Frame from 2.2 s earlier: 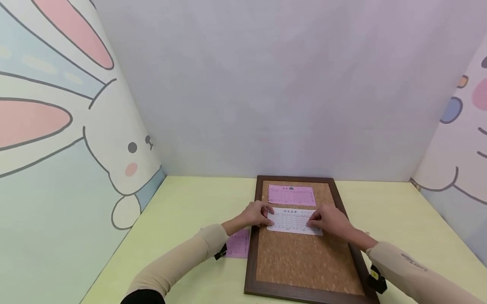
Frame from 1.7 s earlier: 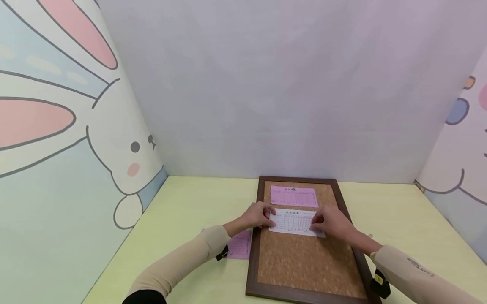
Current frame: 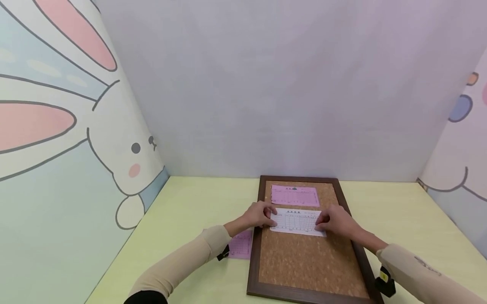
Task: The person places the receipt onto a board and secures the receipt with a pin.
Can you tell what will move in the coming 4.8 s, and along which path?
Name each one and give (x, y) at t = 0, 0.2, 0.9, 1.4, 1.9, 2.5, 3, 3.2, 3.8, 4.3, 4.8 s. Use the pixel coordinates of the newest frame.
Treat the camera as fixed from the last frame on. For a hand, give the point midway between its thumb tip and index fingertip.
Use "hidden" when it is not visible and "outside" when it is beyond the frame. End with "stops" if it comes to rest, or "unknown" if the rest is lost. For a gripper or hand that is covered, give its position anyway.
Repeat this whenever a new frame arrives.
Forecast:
right hand: (317, 231) (317, 231) (316, 232) (315, 232) (315, 232) (313, 231) (314, 230) (315, 231) (335, 224) (352, 219) (365, 221)

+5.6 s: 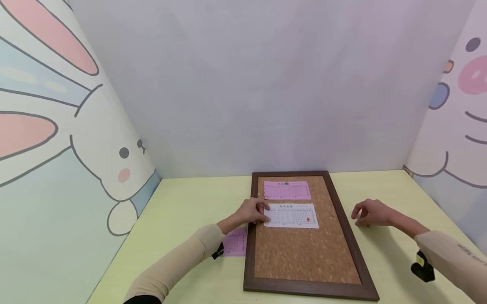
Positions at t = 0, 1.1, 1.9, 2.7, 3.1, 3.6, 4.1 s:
right hand: (361, 225) (387, 227) (381, 229) (374, 224) (372, 227) (370, 224) (369, 223)

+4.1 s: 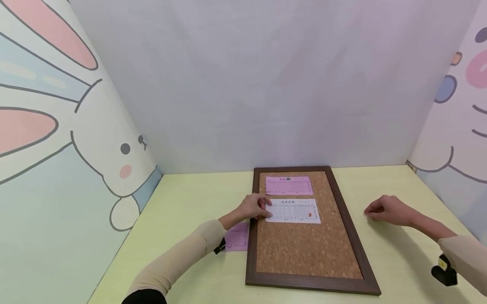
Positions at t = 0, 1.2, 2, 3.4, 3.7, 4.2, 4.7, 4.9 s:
orange push pin: (310, 215) (310, 214) (317, 214) (346, 201) (322, 220) (321, 219) (308, 206) (299, 202)
right hand: (371, 219) (313, 217) (320, 218) (350, 209) (325, 222) (323, 224) (311, 210) (302, 206)

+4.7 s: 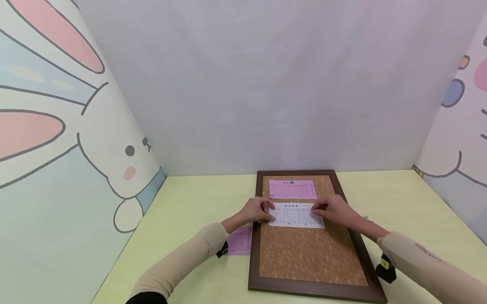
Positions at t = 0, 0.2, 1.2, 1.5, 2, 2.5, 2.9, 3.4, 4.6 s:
pink receipt: (237, 241) (237, 241) (237, 241) (237, 241) (237, 241) (237, 241) (225, 247) (223, 240) (218, 233)
orange push pin: (312, 210) (303, 206) (294, 204) stops
left hand: (275, 217) (275, 217) (276, 217) (276, 217) (265, 216) (202, 232) (200, 240) (203, 239) (194, 231)
right hand: (314, 214) (305, 210) (297, 207) (298, 205) (301, 209) (318, 218) (340, 216) (349, 225) (348, 225)

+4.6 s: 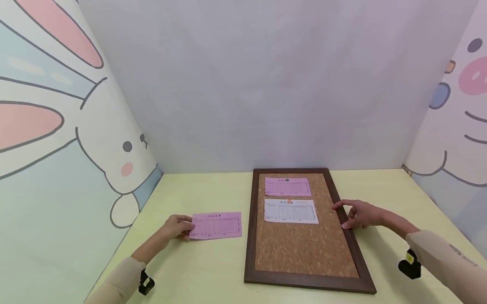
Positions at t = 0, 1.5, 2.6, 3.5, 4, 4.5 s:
pink receipt: (216, 225) (246, 215) (290, 232) (292, 242) stops
left hand: (191, 227) (218, 212) (263, 232) (267, 240) (269, 247) (269, 249)
right hand: (340, 221) (298, 215) (313, 225) (327, 243) (358, 215) (361, 214)

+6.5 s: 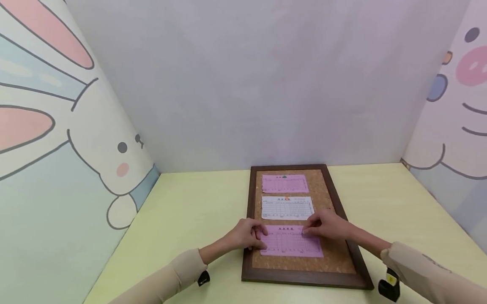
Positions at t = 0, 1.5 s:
green push pin: (303, 231) (289, 227)
right hand: (305, 237) (291, 229)

